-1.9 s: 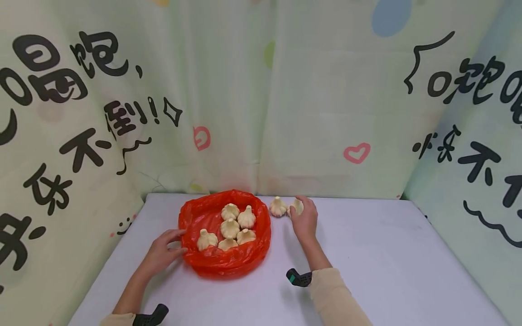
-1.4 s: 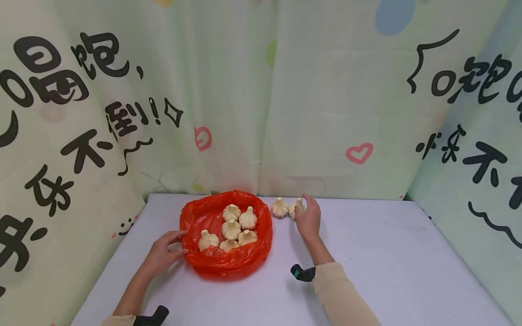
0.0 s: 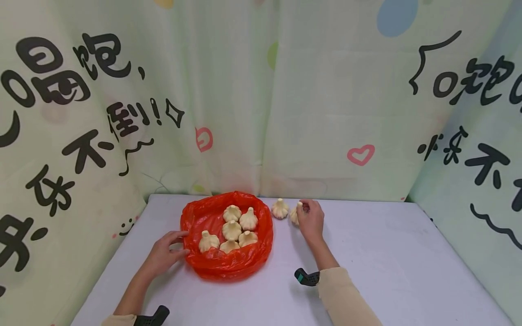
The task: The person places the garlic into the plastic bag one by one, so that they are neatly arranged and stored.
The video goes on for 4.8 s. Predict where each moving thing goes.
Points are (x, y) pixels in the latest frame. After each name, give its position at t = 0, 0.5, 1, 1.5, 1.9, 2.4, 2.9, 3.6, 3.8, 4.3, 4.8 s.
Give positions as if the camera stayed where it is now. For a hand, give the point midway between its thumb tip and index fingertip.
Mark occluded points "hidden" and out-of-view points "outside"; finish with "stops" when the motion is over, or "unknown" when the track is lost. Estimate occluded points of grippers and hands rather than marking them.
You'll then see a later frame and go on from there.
white garlic bulb: (297, 215) (295, 212) (287, 210) (274, 209) (262, 208) (250, 209) (242, 211) (228, 213) (225, 214) (220, 215) (216, 218)
right hand: (305, 203) (303, 200) (295, 198) (283, 197) (271, 198) (260, 199) (251, 201) (239, 203) (236, 204) (231, 206) (226, 210)

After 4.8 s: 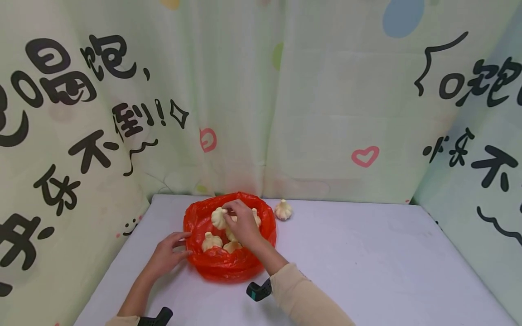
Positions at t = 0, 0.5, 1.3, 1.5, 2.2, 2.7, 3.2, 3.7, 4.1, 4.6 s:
white garlic bulb: (219, 218) (217, 222) (214, 224) (211, 225) (202, 230) stops
right hand: (230, 211) (227, 214) (222, 216) (219, 216) (209, 219) (210, 217) (225, 209) (251, 204) (265, 202) (284, 200)

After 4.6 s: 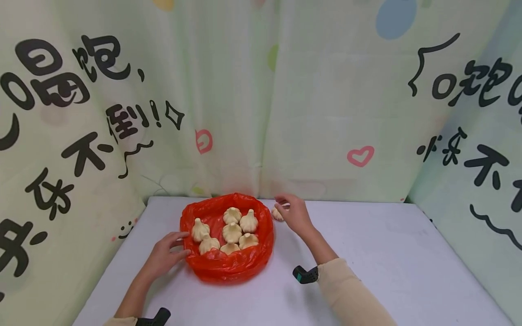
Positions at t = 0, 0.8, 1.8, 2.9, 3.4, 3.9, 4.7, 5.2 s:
white garlic bulb: (279, 213) (280, 211) (279, 211) (271, 204) (260, 201) (246, 204) (230, 211) (223, 212)
right hand: (281, 201) (290, 201) (285, 200) (277, 193) (268, 191) (254, 194) (237, 199) (231, 202)

